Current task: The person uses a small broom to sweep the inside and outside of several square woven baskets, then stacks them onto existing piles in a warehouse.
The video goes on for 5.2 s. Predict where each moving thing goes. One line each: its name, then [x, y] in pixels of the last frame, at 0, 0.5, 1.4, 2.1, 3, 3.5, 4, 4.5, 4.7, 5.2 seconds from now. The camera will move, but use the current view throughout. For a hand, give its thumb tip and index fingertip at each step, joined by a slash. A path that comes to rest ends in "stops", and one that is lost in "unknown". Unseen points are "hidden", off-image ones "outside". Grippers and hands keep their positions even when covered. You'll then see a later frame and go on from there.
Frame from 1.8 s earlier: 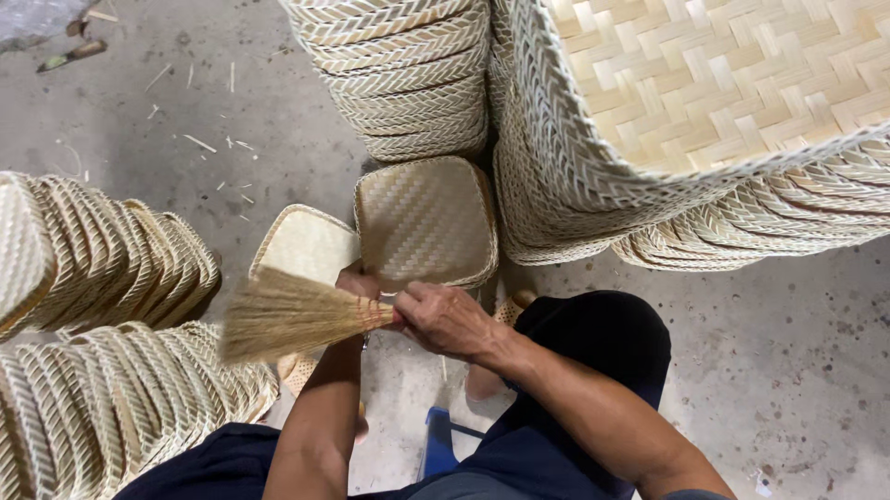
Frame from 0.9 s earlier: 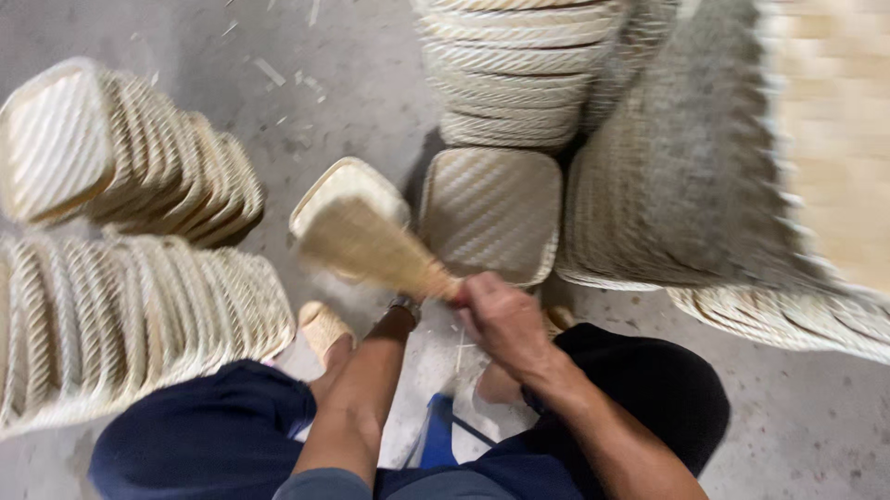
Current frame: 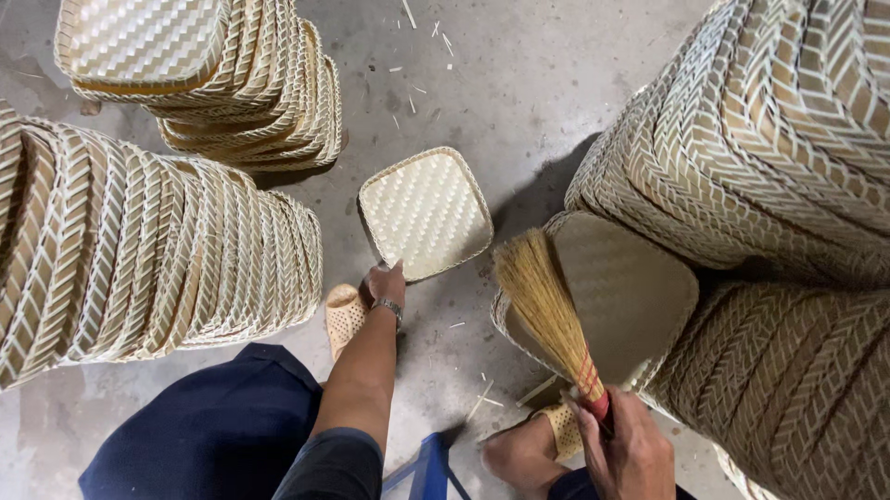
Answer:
small straw hand broom: [551, 317] [538, 326] [723, 394] [732, 490] [533, 385] [476, 442] [667, 468] [634, 355] outside [472, 437]
square woven bamboo basket: [426, 214] [410, 217] [438, 440] outside [324, 406] [325, 420] outside outside [357, 461] [306, 480]
left hand: [401, 261]/[375, 268] [341, 241]/[340, 234] [307, 408]/[315, 377] outside/[348, 409] [174, 445]/[213, 375] [203, 452]/[204, 379] [249, 422]/[275, 389] outside [303, 483]/[299, 471] outside/[231, 457]
right hand: [580, 409]/[597, 391] [579, 411]/[590, 364] [631, 487]/[651, 483] outside outside/[632, 477] outside outside [618, 484]/[599, 465] outside outside/[527, 461]

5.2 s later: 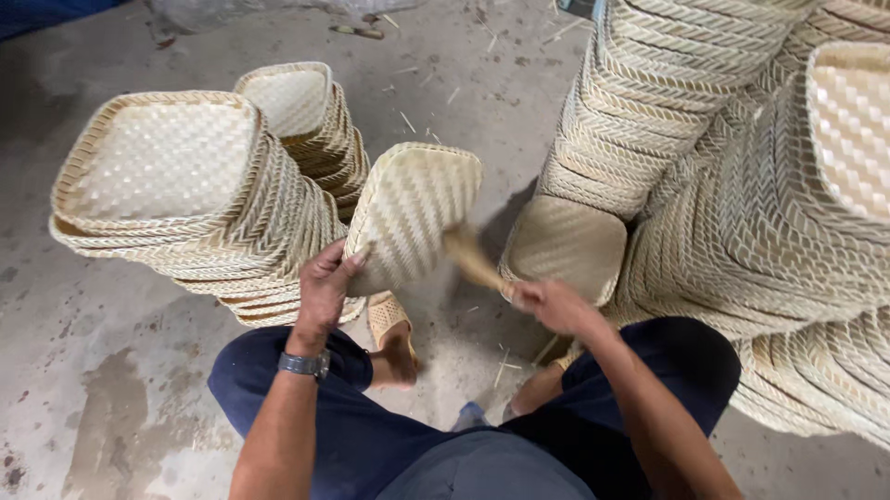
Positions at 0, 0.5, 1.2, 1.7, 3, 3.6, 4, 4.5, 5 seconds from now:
small straw hand broom: [478, 264] [560, 134] [428, 185] [425, 232] [522, 178] [438, 288] [564, 146] [541, 171] [560, 240]
square woven bamboo basket: [412, 215] [456, 224] [430, 213] [378, 175] [412, 200] [398, 179] [464, 229] [451, 233] [401, 202]
left hand: [364, 259]/[366, 240] [391, 284]/[389, 274] [369, 221]/[376, 215] [323, 221]/[332, 210] [342, 231]/[345, 218] [328, 226]/[329, 212] [442, 308]/[459, 284] [369, 271]/[389, 255] [347, 233]/[355, 228]
right hand: [519, 294]/[510, 276] [534, 214]/[533, 201] [520, 238]/[506, 204] [488, 308]/[477, 276] [561, 239]/[549, 208] [508, 333]/[490, 305] [543, 228]/[545, 231] [531, 243]/[548, 252] [600, 279]/[596, 275]

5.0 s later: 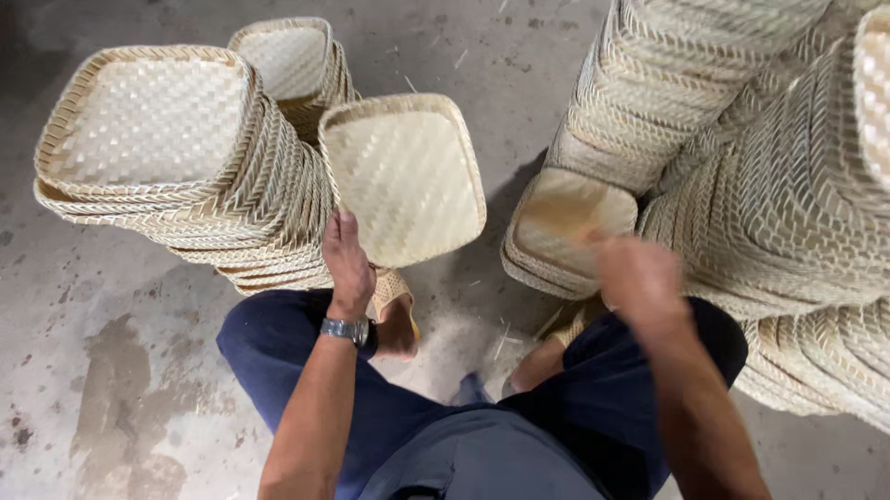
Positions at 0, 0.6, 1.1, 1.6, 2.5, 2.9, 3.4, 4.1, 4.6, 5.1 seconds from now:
small straw hand broom: [570, 222] [554, 165] [518, 175] [522, 173] [515, 180] [509, 185] [503, 207] [503, 273] stops
square woven bamboo basket: [403, 179] [499, 217] [551, 230] [559, 234] [580, 245] stops
square woven bamboo basket: [282, 60] [282, 60] [282, 60] [282, 60] [282, 60] [282, 60] [282, 60] [281, 88] [279, 89] [279, 96]
left hand: [346, 211]/[354, 205] [455, 238]/[458, 232] [501, 223]/[500, 227] [513, 215]/[505, 227] [487, 274]/[473, 258] [494, 263]/[477, 241] [391, 151]/[381, 130] [286, 112]/[298, 133] [301, 125]/[303, 143] [310, 125]/[313, 137]
right hand: [611, 264]/[607, 259] [582, 233]/[586, 207] [556, 237]/[558, 211] [548, 231]/[557, 207] [554, 242]/[553, 212] [543, 235]/[547, 209] [538, 246]/[537, 224] [540, 291]/[538, 274] [539, 298]/[536, 283] [527, 289]/[524, 273]

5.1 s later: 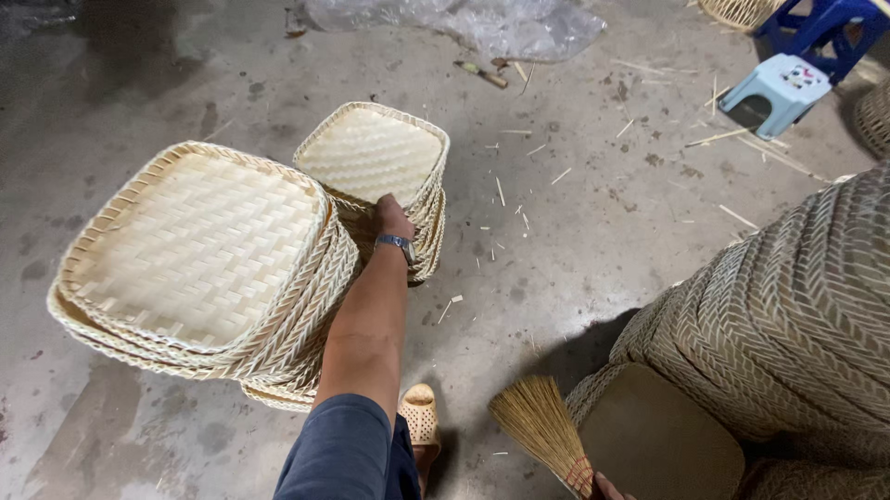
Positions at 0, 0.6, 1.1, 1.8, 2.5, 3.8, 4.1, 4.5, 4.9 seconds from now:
small straw hand broom: [548, 433] [564, 409] [574, 426] [574, 434] [592, 432] [754, 325] [637, 424] [557, 432] [602, 464]
square woven bamboo basket: [371, 154] [411, 52] [147, 164] [178, 215] [148, 242] [621, 438] [600, 368] [635, 356] [606, 317]
left hand: [393, 188]/[392, 198] [383, 153]/[333, 114] [145, 257]/[144, 250] [67, 269]/outside [192, 344]/[182, 346] [509, 383]/[517, 342] [500, 368]/[500, 321] [509, 352]/[506, 308] [497, 348]/[477, 293]
right hand: [582, 475]/[582, 447] [601, 474]/[611, 445] [612, 494]/[620, 464] outside/[620, 474] outside/[635, 472] [769, 495]/[782, 438] outside outside/[621, 492] outside

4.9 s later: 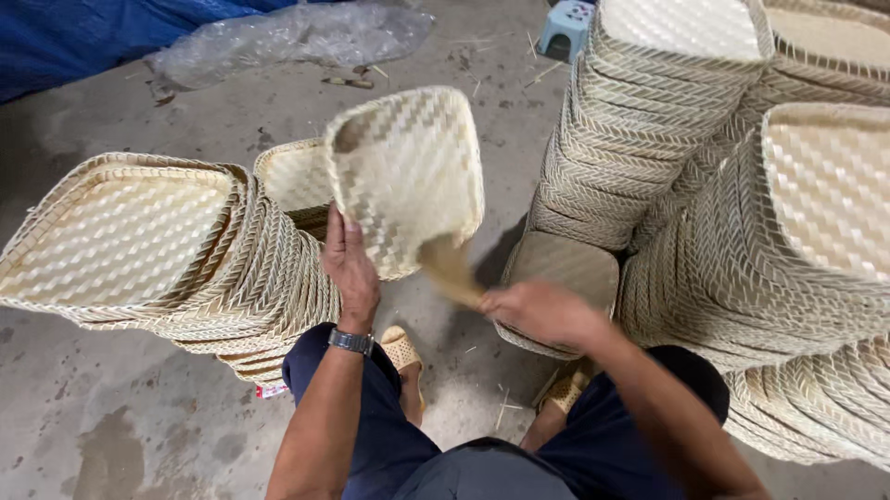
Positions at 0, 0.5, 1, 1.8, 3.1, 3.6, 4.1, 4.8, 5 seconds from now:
small straw hand broom: [453, 275] [556, 165] [570, 159] [475, 164] [558, 151] [536, 208] [511, 212] [503, 156] [433, 268]
square woven bamboo basket: [405, 178] [414, 215] [410, 197] [461, 258] [466, 267] [422, 220] [398, 224] [382, 185] [386, 172]
left hand: [354, 222]/[333, 198] [354, 244]/[346, 224] [348, 241]/[335, 225] [392, 227]/[405, 237] [405, 304]/[419, 281] [382, 251]/[376, 238] [362, 245]/[360, 238] [313, 223]/[323, 216] [321, 226]/[324, 213]
right hand: [492, 312]/[481, 309] [578, 226]/[578, 208] [558, 245]/[571, 243] [532, 236]/[531, 224] [571, 224]/[565, 230] [582, 262]/[583, 258] [556, 260]/[553, 239] [558, 231]/[558, 197] [479, 325]/[474, 303]

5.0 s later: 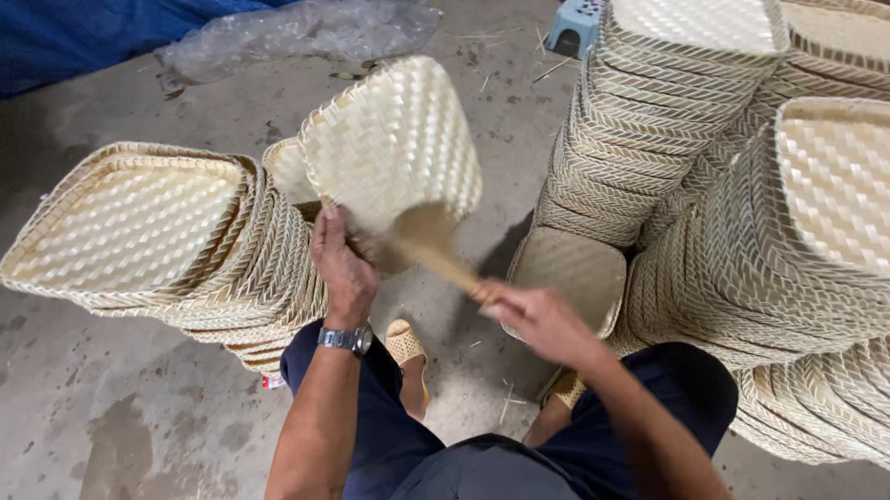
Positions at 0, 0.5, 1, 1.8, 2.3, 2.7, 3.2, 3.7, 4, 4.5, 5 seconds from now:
small straw hand broom: [439, 253] [429, 249] [534, 170] [459, 231] [468, 230] [484, 227] [498, 236] [487, 244] [488, 250] [368, 169] [462, 139]
square woven bamboo basket: [392, 156] [430, 186] [481, 249] [548, 269] [565, 282] stops
square woven bamboo basket: [128, 222] [128, 222] [128, 222] [128, 222] [128, 222] [128, 222] [128, 222] [122, 214] [134, 211] [234, 156] [345, 138]
left hand: [327, 210]/[329, 197] [378, 214]/[381, 202] [482, 307]/[493, 304] [528, 339]/[536, 318] [501, 297]/[500, 283] [506, 294]/[505, 282] [226, 250]/[211, 238] [32, 270]/[50, 282] [60, 258]/[46, 274] [89, 176]/[66, 145] [259, 167]/[232, 141]
right hand: [485, 311]/[480, 289] [514, 275]/[504, 246] [574, 249]/[581, 216] [508, 288]/[502, 254] [514, 281]/[511, 251] [530, 282]/[520, 249] [536, 281]/[534, 250] [526, 288]/[525, 258] [525, 291]/[524, 263] [442, 224]/[429, 191] [502, 199]/[494, 173]

